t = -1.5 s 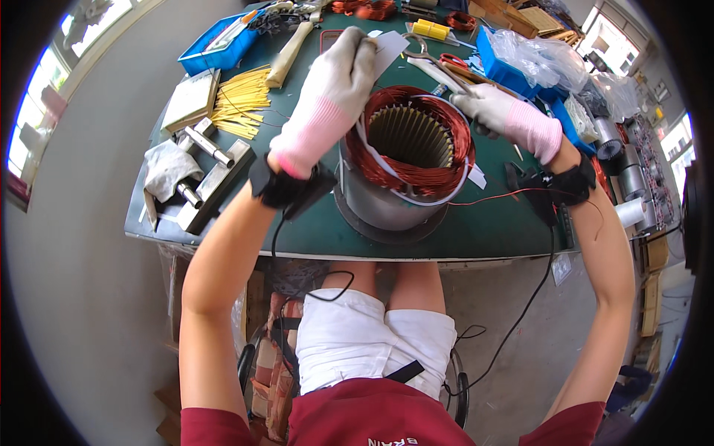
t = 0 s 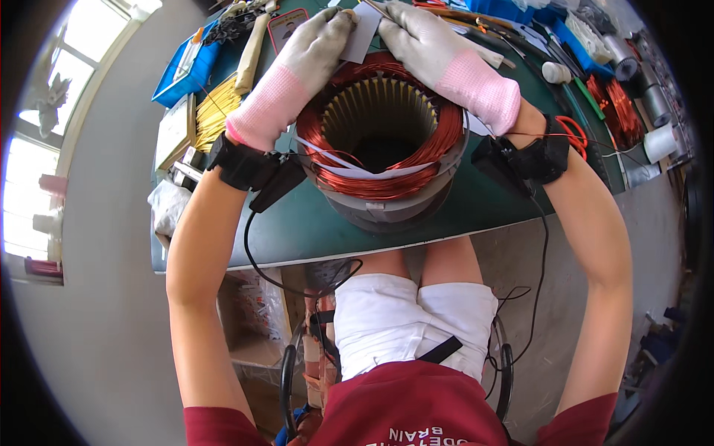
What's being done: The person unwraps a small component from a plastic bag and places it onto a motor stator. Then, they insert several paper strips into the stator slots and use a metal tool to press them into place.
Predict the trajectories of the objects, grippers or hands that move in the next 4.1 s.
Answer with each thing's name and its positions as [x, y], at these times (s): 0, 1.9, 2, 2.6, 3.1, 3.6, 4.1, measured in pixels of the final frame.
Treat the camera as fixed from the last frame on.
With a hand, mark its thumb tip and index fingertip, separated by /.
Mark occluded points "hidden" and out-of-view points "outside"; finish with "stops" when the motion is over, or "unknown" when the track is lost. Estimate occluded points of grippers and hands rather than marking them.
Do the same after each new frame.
white insulation paper piece: [361, 33] [321, 61] [330, 58] [429, 31] [477, 53] [453, 59] [393, 57]
metal rod tool with ring end: [377, 9] [467, 93] [467, 93] [467, 93] [467, 93] hidden hidden
left hand: [344, 29]/[352, 21] [295, 53]/[306, 72] [301, 49]/[312, 70] [324, 100]/[332, 84] [277, 220]/[262, 207] [363, 51]/[363, 60] [361, 44]/[379, 52]
right hand: [379, 19]/[377, 21] [416, 19]/[403, 10] [394, 3]/outside [458, 33]/[455, 26] [483, 48]/[472, 36] [448, 43]/[444, 46] [407, 53]/[405, 55]

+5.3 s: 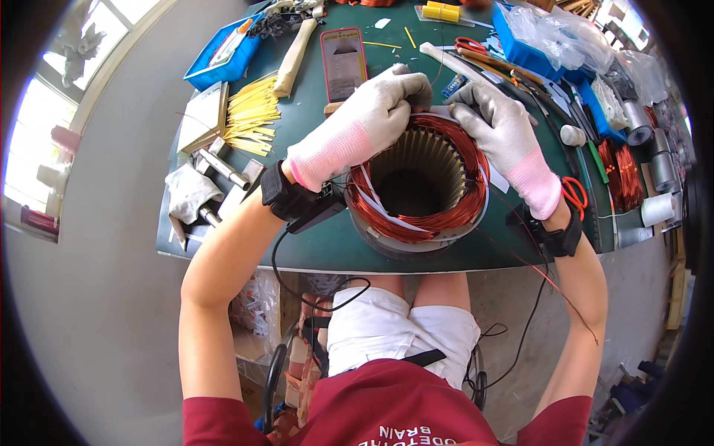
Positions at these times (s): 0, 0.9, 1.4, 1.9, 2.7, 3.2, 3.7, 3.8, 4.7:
white insulation paper piece: [442, 113] [426, 111] [417, 108] [411, 116] hidden hidden hidden hidden [423, 116]
motor stator with copper windings: [416, 181] [416, 181] [416, 181] [416, 181] [425, 185] [413, 188] [400, 189] [425, 188] [413, 183]
left hand: [399, 105]/[420, 101] [401, 114]/[417, 101] [397, 103]/[424, 96] [402, 101]/[425, 96] [409, 91]/[415, 86] [404, 95]/[408, 93] [383, 101]/[389, 102] [417, 96]/[425, 99] [392, 117]/[392, 99]
right hand: [456, 109]/[456, 111] [451, 111]/[447, 116] [441, 109]/[440, 104] [431, 110]/[428, 102] [448, 108]/[441, 97] [428, 115]/[424, 108] [415, 108]/[412, 102] [440, 111]/[439, 109] [504, 115]/[486, 111]

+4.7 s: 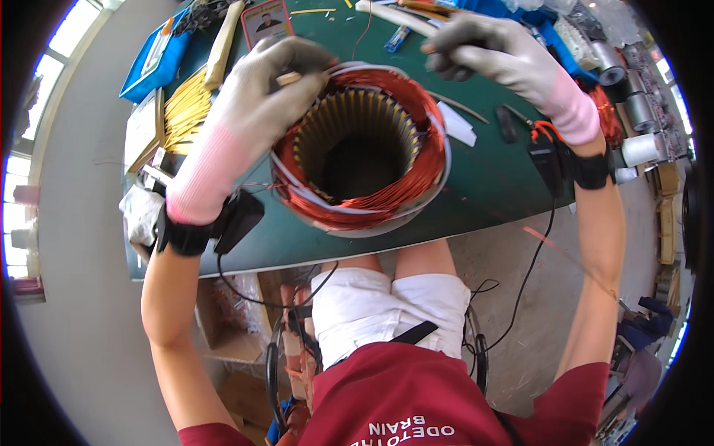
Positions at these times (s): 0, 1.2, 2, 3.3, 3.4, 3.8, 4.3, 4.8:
motor stator with copper windings: [359, 151] [355, 166] [347, 177] [355, 155] [360, 152] [354, 149] [384, 138] [370, 144]
black and orange pliers: hidden hidden hidden [436, 55] [425, 50] [397, 36] [393, 39] [373, 44]
left hand: [321, 79]/[321, 59] [314, 192]/[314, 206] [309, 216]/[303, 232] [352, 57]/[383, 54] [344, 57]/[380, 51] [347, 59]/[377, 52] [388, 40]/[399, 49] [360, 78]/[399, 69]
right hand: [460, 54]/[437, 53] [426, 104]/[415, 91] [484, 23]/[488, 23] [477, 79]/[481, 55] [472, 69]/[470, 48] [448, 45]/[438, 22] [450, 36]/[429, 18] [415, 42]/[414, 19]

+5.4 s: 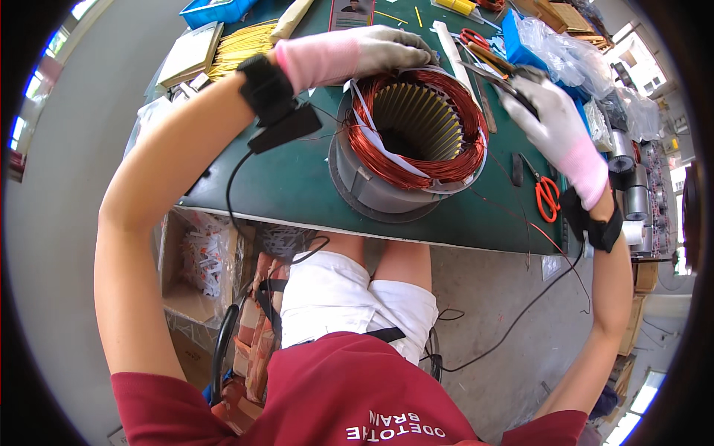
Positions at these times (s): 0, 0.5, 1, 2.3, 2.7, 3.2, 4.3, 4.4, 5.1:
black and orange pliers: [502, 83] [489, 102] [492, 189] stops
left hand: [432, 61]/[432, 66] [427, 52]/[433, 62] [394, 49]/[409, 51] [426, 60]/[428, 62] [412, 47]/[413, 45] [389, 52]/[392, 50] [421, 38]/[420, 44] [421, 46]/[424, 51] [406, 53]/[427, 53]
right hand: [504, 106]/[514, 102] [488, 118]/[490, 116] [447, 65]/[443, 54] [454, 72]/[457, 74] [448, 74]/[441, 59] [459, 84]/[448, 70] [466, 85]/[457, 80] [469, 84]/[458, 78] [512, 178]/[512, 164]

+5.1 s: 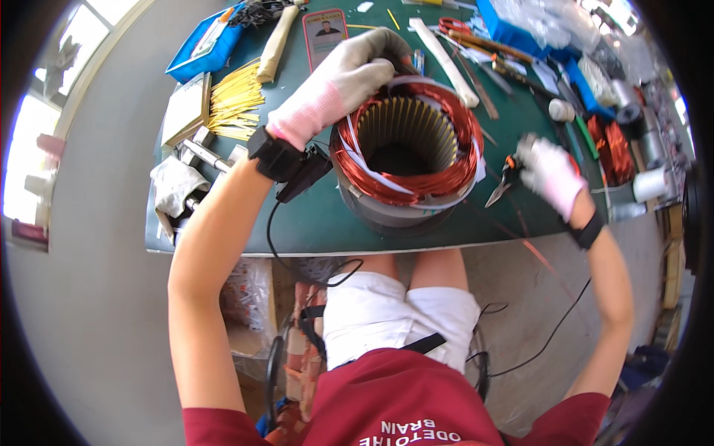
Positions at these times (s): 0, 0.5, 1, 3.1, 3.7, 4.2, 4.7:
motor stator with copper windings: [407, 151] [391, 146] [376, 146] [372, 150] [381, 151] [390, 156] [390, 156]
black and orange pliers: [505, 181] [505, 162] [615, 102] [512, 134] [515, 124] [495, 133] [495, 133]
left hand: [385, 69]/[406, 63] [458, 170]/[453, 162] [471, 155]/[460, 139] [482, 166]/[476, 156] [472, 155]/[464, 155] [483, 211]/[519, 169] [308, 138]/[318, 117]
right hand: [526, 162]/[523, 148] [525, 175]/[522, 163] [641, 113]/[627, 105] [513, 143]/[506, 132] [516, 138]/[515, 127] [452, 1]/outside [410, 38]/[397, 27]

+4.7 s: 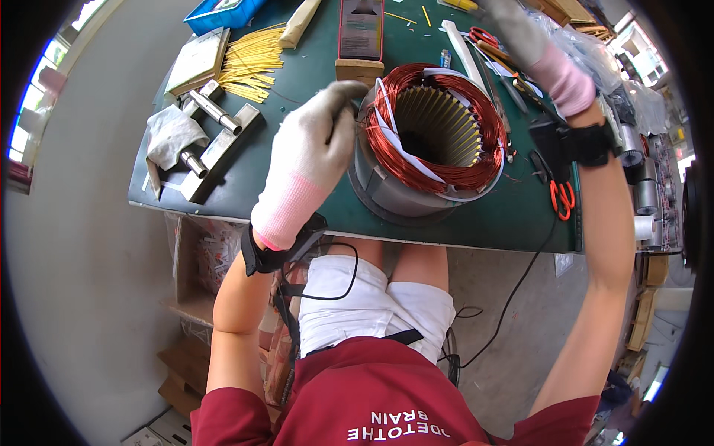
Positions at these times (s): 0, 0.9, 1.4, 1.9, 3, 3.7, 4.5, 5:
left hand: [335, 108]/[349, 89] [401, 68]/[405, 58] [431, 68]/[436, 68] [434, 68]/[436, 69] [434, 71]/[434, 71] [428, 74]/[429, 69] [442, 69]/[448, 70] [354, 130]/[346, 133]
right hand: [447, 38]/[436, 24] [459, 77]/[453, 83] [459, 81]/[452, 71] [466, 65]/[452, 65] [476, 98]/[469, 95] [488, 100]/[477, 103] [478, 99]/[474, 87] [467, 155]/[468, 137]

